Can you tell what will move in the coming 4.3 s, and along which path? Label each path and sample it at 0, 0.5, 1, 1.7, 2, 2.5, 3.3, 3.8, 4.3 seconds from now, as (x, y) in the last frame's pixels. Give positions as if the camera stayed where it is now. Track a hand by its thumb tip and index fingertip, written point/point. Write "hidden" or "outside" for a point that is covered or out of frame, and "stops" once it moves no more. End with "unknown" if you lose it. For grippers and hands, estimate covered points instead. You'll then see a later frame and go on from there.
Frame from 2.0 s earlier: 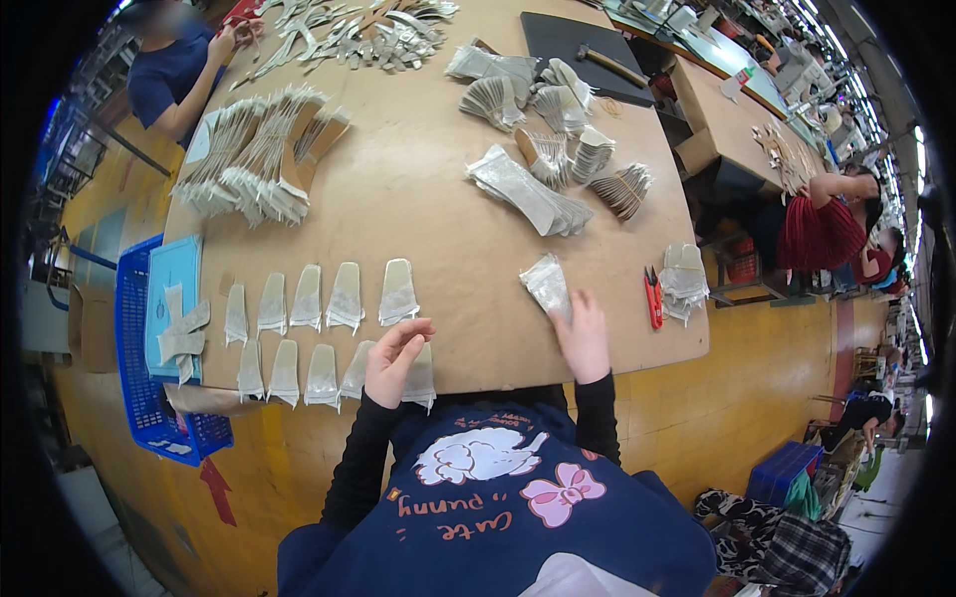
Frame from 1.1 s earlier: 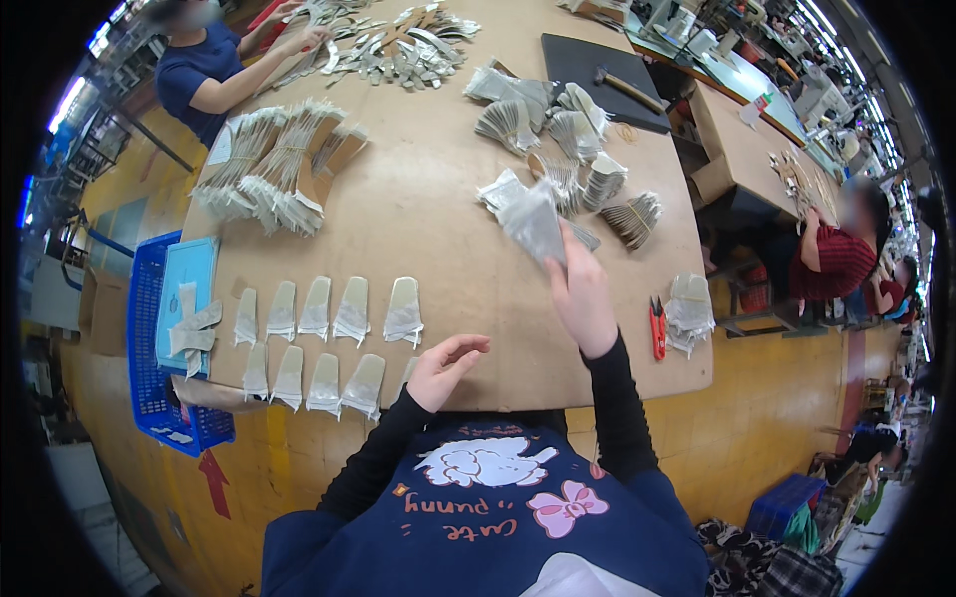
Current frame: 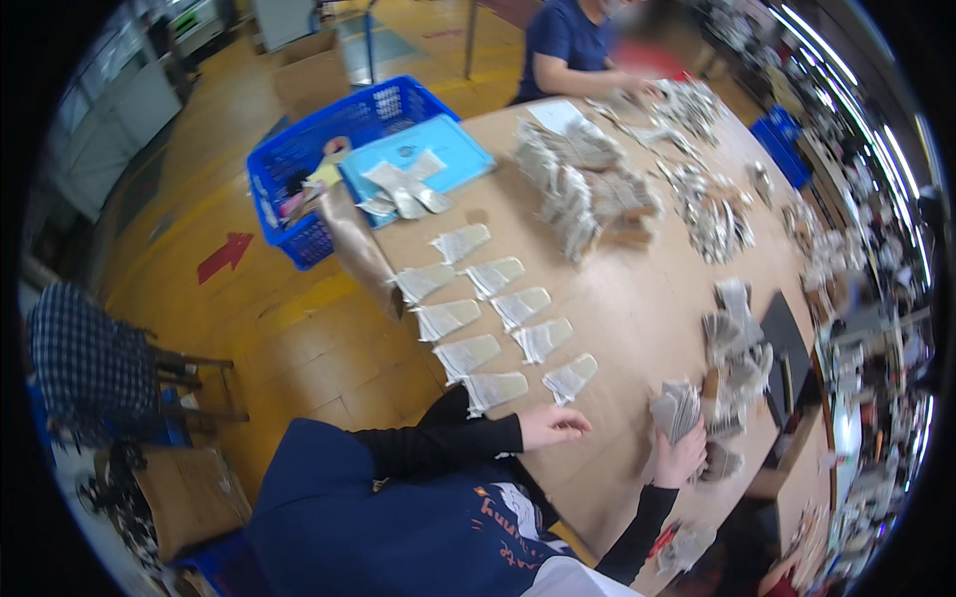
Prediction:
fanned stack of long grey fabric pieces: (677, 418) (678, 442) (671, 443) (688, 470) (690, 480) (682, 480) (670, 469) (688, 461) (691, 469)
left hand: (578, 437)/(587, 431) (561, 438)/(574, 426) (559, 442)/(571, 433) (570, 476)/(581, 467) (565, 474)/(576, 466) (562, 473)/(575, 466) (561, 480)/(574, 473) (554, 476)/(566, 468) (568, 426)/(576, 427)
right hand: (660, 433)/(705, 414) (652, 442)/(702, 430) (653, 448)/(688, 437) (694, 483)/(692, 473) (677, 497)/(668, 478) (726, 499)/(712, 496) (651, 488)/(683, 478) (653, 478)/(706, 452) (708, 517)/(720, 512)

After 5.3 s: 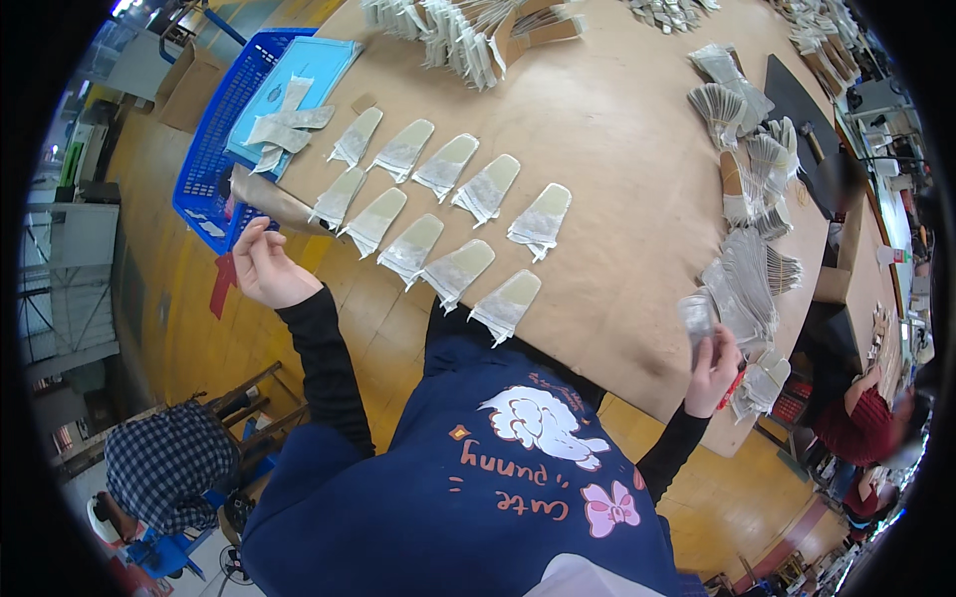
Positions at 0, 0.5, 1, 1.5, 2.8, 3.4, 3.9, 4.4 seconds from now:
long curved grey fabric piece: (699, 325) (641, 320) (645, 328) (697, 356) (672, 372) (642, 359) (643, 360) (635, 361)
long curved grey fabric piece: hidden hidden hidden (680, 332) (682, 361) (682, 361) (682, 361) (673, 337)
short tapered beige fabric piece: (411, 248) (411, 248) (418, 241) (581, 343) (587, 283) stops
short tapered beige fabric piece: hidden hidden hidden (575, 345) (579, 325) (568, 318) (571, 322) (564, 315)
left hand: (258, 234)/(259, 227) (328, 264)/(337, 238) (418, 256)/(405, 229) (560, 331)/(586, 323) (583, 284)/(601, 269) (571, 313)/(575, 297) (574, 323)/(574, 312) (579, 276)/(577, 268)
right hand: (704, 337)/(709, 326) (660, 326)/(662, 322) (643, 337)/(667, 318) (671, 360)/(700, 350) (637, 362)/(648, 353) (607, 353)/(612, 342) (601, 347)/(606, 338) (665, 334)/(672, 324)

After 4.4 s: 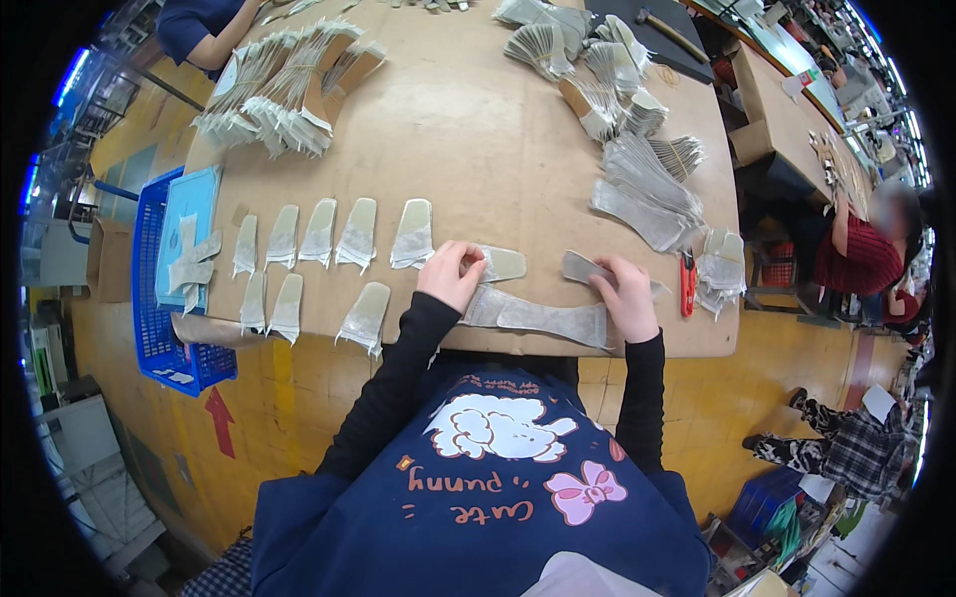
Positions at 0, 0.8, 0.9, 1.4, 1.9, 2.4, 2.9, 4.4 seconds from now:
long curved grey fabric piece: (600, 275) (535, 268) (534, 268) (533, 263) (539, 266) (653, 230) (545, 243) (504, 123)
short tapered beige fabric piece: (491, 264) (482, 268) (481, 268) (480, 263) (481, 263) (638, 309) (531, 332) (436, 123)
short tapered beige fabric piece: (485, 307) (485, 307) (485, 307) (485, 307) (485, 307) (500, 306) (539, 229) hidden
left hand: (481, 268)/(476, 262) (487, 268)/(470, 258) (487, 267)/(470, 256) (488, 261)/(473, 252) (491, 259)/(479, 246) (526, 311)/(533, 282) (523, 284)/(533, 277) outside
right hand: (593, 276)/(596, 263) (533, 267)/(529, 254) (533, 266)/(529, 253) (528, 263)/(524, 256) (526, 264)/(528, 258) (642, 289)/(655, 257) (539, 293)/(555, 265) (603, 246)/(606, 243)

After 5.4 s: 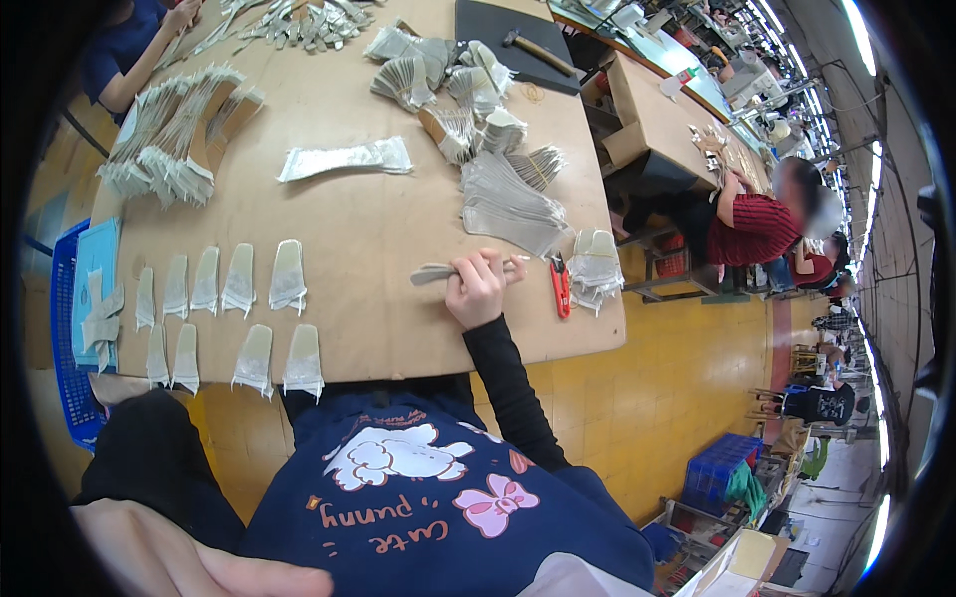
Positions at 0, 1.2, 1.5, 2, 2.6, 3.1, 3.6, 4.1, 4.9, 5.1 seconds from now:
short tapered beige fabric piece: (205, 281) (205, 281) (205, 281) (205, 281) (199, 266) (386, 292) (364, 278) (372, 283) (364, 283) (363, 283)
long curved grey fabric piece: (459, 272) (494, 267) (494, 266) (497, 265) (484, 271) (475, 273) (473, 283) (432, 283) (409, 290) (413, 288)
right hand: (461, 273)/(455, 270) (497, 277)/(490, 254) (499, 278)/(492, 255) (500, 277)/(495, 255) (489, 281)/(485, 260) (460, 282)/(476, 255) (459, 297)/(476, 267) (431, 282)/(433, 266) (398, 286)/(394, 274) (402, 285)/(395, 278)

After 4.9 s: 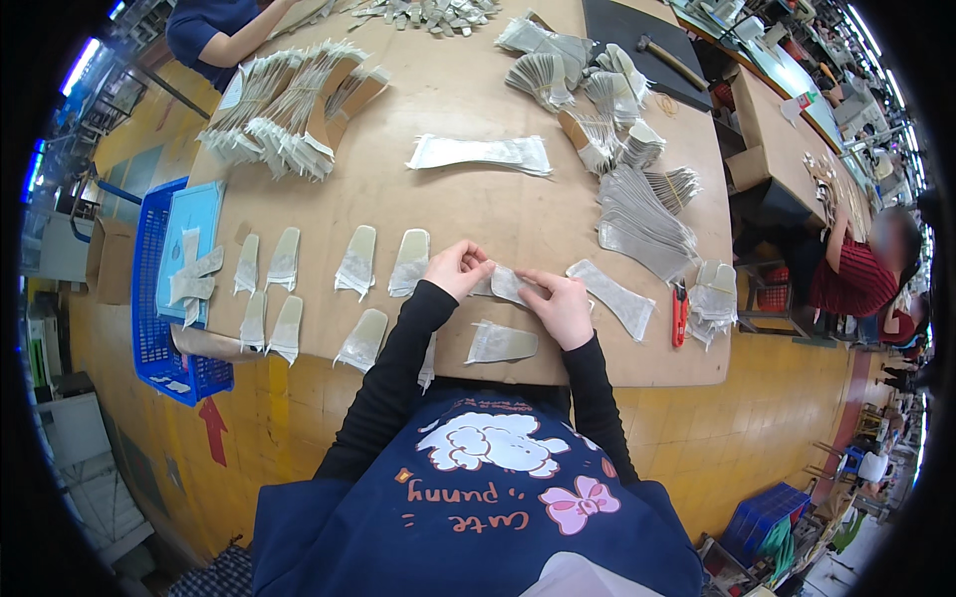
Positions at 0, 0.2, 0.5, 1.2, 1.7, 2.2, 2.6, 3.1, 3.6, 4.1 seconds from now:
short tapered beige fabric piece: (485, 279) (484, 278) (483, 279) (484, 275) (483, 300) (492, 269) (490, 264) (490, 264) (490, 264) (491, 274)
short tapered beige fabric piece: (502, 343) (502, 343) (502, 343) (502, 343) (502, 343) (502, 343) (507, 344) (495, 343) (487, 342) (622, 341)
long curved grey fabric piece: (530, 293) (534, 290) (533, 286) (536, 279) (537, 309) (554, 277) (549, 290) (549, 290) (549, 290) (556, 294)
long curved grey fabric piece: (614, 298) (614, 298) (614, 298) (614, 298) (614, 298) (614, 298) (593, 343) (543, 348) (541, 345) (663, 276)
left hand: (490, 273)/(480, 262) (494, 277)/(481, 265) (494, 276)/(482, 264) (497, 283)/(496, 260) (505, 310)/(505, 294) (496, 281)/(493, 259) (502, 339)/(494, 332) (504, 339)/(494, 333) (512, 347)/(497, 329) (527, 289)/(530, 269)
right hand: (523, 290)/(520, 276) (527, 288)/(520, 280) (528, 278)/(522, 274) (513, 294)/(523, 272) (535, 316)/(540, 309) (609, 300)/(627, 280) (607, 339)/(605, 331) (549, 345)/(551, 340) (546, 341)/(549, 338) (640, 325)/(641, 314)

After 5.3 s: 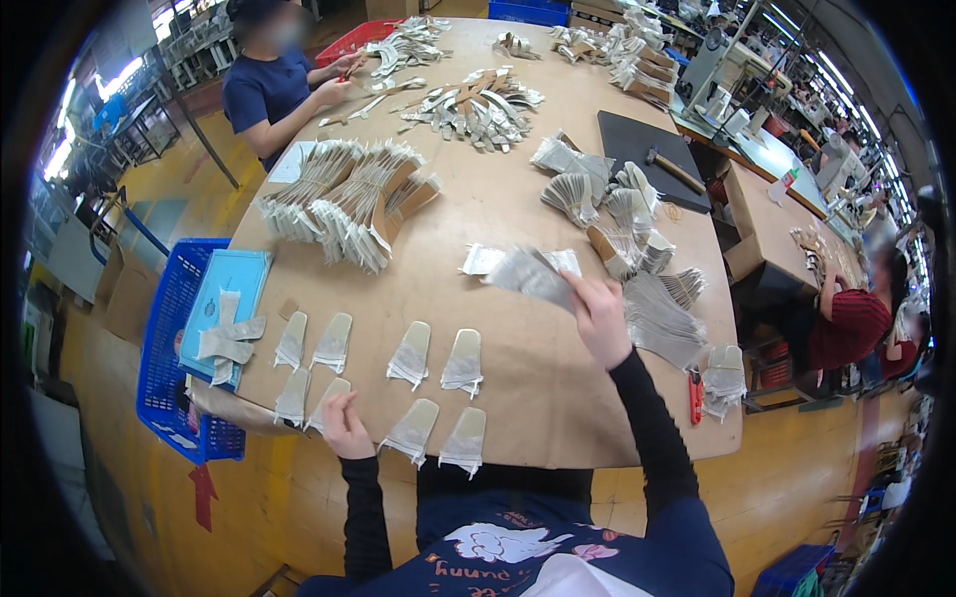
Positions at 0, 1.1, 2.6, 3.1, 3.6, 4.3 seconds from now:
short tapered beige fabric piece: (511, 270) (485, 257) stops
long curved grey fabric piece: (565, 291) (532, 262) stops
long curved grey fabric pieces: hidden hidden (642, 351) (585, 351) stops
left hand: (351, 404)/(354, 395) (352, 408)/(359, 404) (353, 417)/(359, 411) (357, 417)/(362, 411) (355, 423)/(345, 431) (357, 421)/(344, 408)
right hand: (575, 298)/(563, 277) (528, 272)/(525, 248) (640, 362)/(644, 343) (591, 364)/(591, 339) stops

